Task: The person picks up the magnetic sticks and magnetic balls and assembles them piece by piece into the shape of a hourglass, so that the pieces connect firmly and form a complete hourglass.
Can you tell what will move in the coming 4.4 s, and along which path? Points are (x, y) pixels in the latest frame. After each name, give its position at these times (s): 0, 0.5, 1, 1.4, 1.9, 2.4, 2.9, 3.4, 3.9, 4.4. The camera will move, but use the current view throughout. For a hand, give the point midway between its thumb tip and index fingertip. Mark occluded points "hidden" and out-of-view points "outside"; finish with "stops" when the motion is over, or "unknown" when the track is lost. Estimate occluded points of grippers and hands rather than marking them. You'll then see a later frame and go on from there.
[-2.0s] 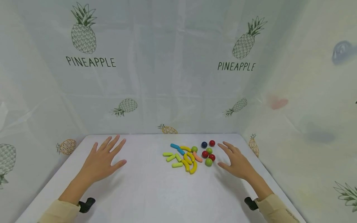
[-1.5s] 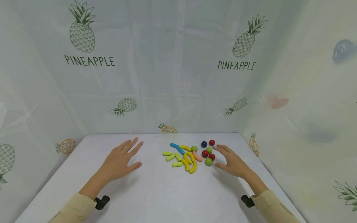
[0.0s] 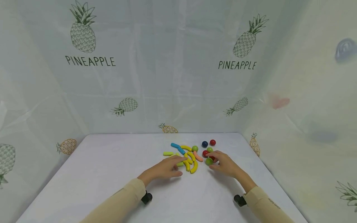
yellow curved magnetic stick: (187, 165) (187, 165) (188, 166) (188, 165) (187, 165) (188, 166) (188, 166) (189, 164) (184, 160) (166, 164)
left hand: (186, 169) (188, 168) (188, 169) (189, 169) (189, 169) (190, 169) (190, 168) (190, 166) (184, 163) (168, 167)

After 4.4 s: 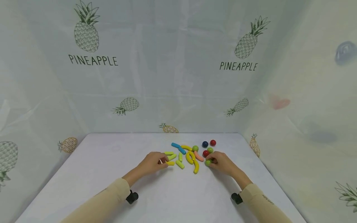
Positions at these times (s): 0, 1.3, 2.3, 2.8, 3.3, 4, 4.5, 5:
yellow curved magnetic stick: (167, 164) (157, 171) (157, 171) (156, 170) (156, 170) (157, 171) (157, 173) (157, 175)
green magnetic ball: (208, 163) (206, 163) (178, 166) (172, 167) (170, 166) (167, 166) stops
left hand: (168, 167) (158, 172) stops
right hand: (209, 165) (206, 166) (178, 168) (171, 168) (168, 167) (166, 168) stops

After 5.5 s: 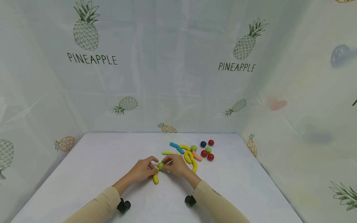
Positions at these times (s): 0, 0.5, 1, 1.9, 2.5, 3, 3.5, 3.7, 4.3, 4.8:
yellow curved magnetic stick: (195, 165) (195, 165) (195, 166) (195, 166) (197, 167) (198, 168) (186, 167) (180, 168) (172, 167) (170, 166)
right hand: (161, 168) (162, 168) (184, 164) (194, 167) (196, 169) (196, 169) (185, 169) (179, 170) (170, 168) (168, 167)

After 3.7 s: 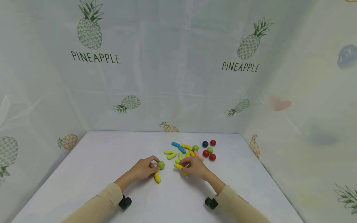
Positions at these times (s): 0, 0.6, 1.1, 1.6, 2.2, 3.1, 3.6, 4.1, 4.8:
yellow curved magnetic stick: (157, 177) (157, 176) (157, 177) (156, 177) (156, 179) (157, 183) stops
green magnetic ball: (161, 165) (161, 165) (161, 165) (160, 166) (159, 168) (155, 173) stops
yellow curved magnetic stick: (182, 168) (174, 167) (172, 166) (170, 166) (169, 165) (165, 166) stops
right hand: (180, 170) (172, 168) (170, 167) (169, 168) (170, 167) (167, 168) (166, 168) (166, 168) (183, 166)

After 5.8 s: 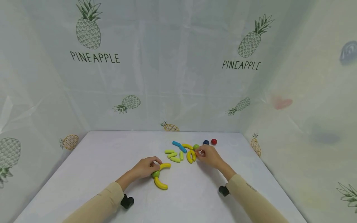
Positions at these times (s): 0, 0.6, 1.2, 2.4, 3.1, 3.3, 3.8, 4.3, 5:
yellow curved magnetic stick: (160, 185) (160, 185) (160, 185) (160, 185) (160, 185) (160, 185) (161, 185) (164, 187) (167, 187)
green magnetic ball: (156, 174) (156, 174) (156, 174) (156, 174) (156, 174) (156, 174) (154, 177) (155, 179) (156, 182)
yellow curved magnetic stick: (165, 166) (165, 166) (165, 166) (165, 166) (165, 166) (163, 166) (162, 166) (160, 168) (158, 170)
red magnetic ball: (207, 152) (207, 152) (206, 152) (181, 163) (172, 167) (172, 166) (170, 165) (168, 165) (166, 165)
right hand: (197, 156) (205, 154) (205, 155) (180, 165) (172, 169) (172, 168) (171, 167) (169, 167) (167, 167)

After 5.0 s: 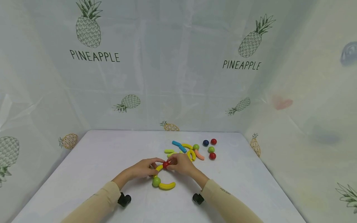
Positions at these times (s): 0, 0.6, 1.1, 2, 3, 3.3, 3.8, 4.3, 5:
yellow curved magnetic stick: (188, 157) (188, 157) (188, 157) (188, 158) (186, 159) (186, 162) (185, 165) (180, 164) (176, 164)
right hand: (167, 167) (176, 162) (189, 158) (188, 160) (187, 160) (186, 164) (185, 168) (181, 167) (175, 167)

